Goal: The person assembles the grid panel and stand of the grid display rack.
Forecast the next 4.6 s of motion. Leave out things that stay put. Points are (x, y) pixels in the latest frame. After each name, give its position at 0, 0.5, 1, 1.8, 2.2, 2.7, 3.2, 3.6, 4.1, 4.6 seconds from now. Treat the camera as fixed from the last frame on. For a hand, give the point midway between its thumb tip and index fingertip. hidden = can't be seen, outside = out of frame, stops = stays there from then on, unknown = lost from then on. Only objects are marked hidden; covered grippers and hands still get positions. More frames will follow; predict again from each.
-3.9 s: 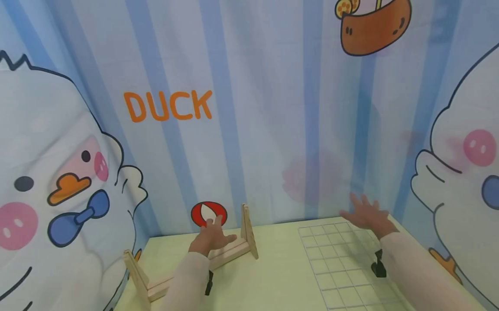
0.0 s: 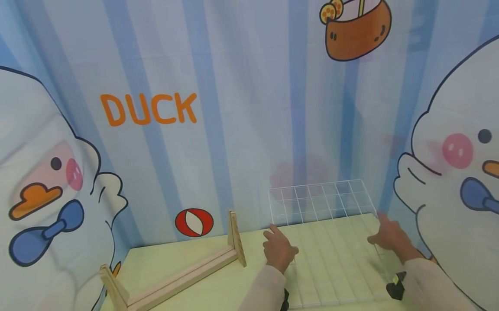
white wire grid panel: (329, 240) (317, 220) (308, 200) (302, 191) (302, 190) (304, 191) (305, 190) (306, 192) (305, 193) (312, 190)
left hand: (282, 232) (268, 213) (258, 199) (251, 192) (252, 191) (254, 191) (255, 193) (255, 193) (254, 194) (244, 199)
right hand: (364, 221) (355, 203) (347, 190) (338, 183) (315, 180) (292, 178) (289, 178) (289, 179) (288, 180) (294, 176)

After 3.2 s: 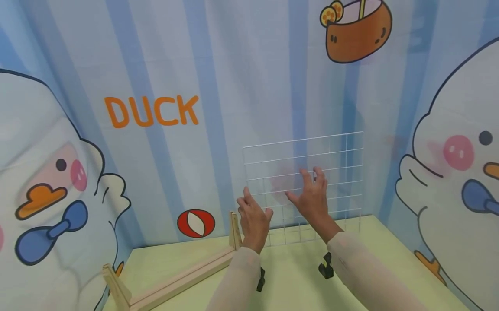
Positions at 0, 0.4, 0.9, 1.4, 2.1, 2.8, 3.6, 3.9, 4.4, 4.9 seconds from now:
white wire grid panel: (306, 192) (306, 193) (306, 195) (312, 191) (315, 189) stops
wooden rack stand: (187, 279) (187, 279) (187, 279) (187, 279) (187, 279) (188, 280) (197, 272) (207, 266) (228, 258) (248, 252)
left hand: (256, 194) (256, 194) (255, 195) (245, 200) (166, 228) (122, 260) (134, 249) (147, 240) (172, 229) (194, 221)

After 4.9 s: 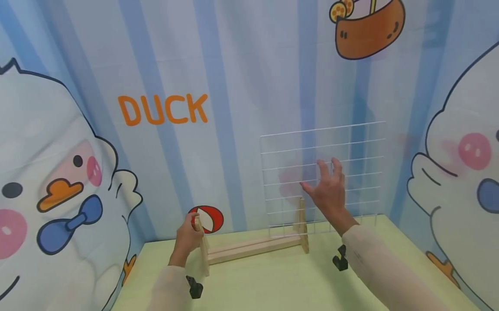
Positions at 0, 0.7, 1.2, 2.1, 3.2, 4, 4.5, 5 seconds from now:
white wire grid panel: (324, 183) (322, 181) (319, 175) (290, 157) (281, 155) (284, 153) (282, 152) (280, 156)
wooden rack stand: (255, 249) (275, 246) (284, 245) stops
left hand: (202, 217) (224, 212) (234, 210) stops
right hand: (305, 171) (303, 169) (302, 164) (275, 147) (266, 146) (267, 144) (265, 144) (263, 147)

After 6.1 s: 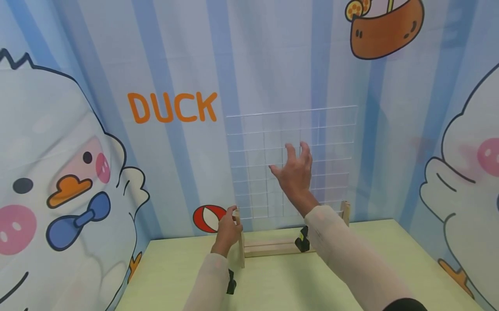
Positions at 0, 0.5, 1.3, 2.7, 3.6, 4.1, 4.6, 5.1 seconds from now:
white wire grid panel: (293, 166) (293, 171) (292, 174) (289, 175) (289, 176) (291, 181) (291, 185) hidden
left hand: (239, 210) (240, 210) (237, 190) (240, 167) (241, 167) (243, 170) (243, 176) unknown
right hand: (276, 155) (276, 160) (276, 163) (283, 161) (333, 154) (336, 158) (335, 164) unknown

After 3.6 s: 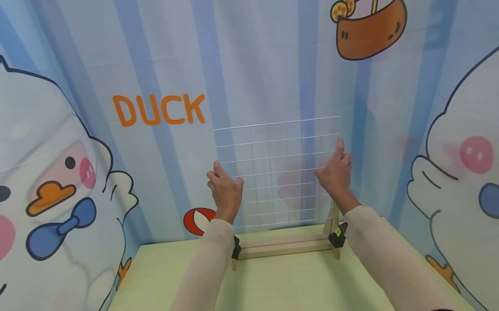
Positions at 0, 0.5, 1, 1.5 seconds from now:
right hand: (322, 154) (325, 158) (324, 164) unknown

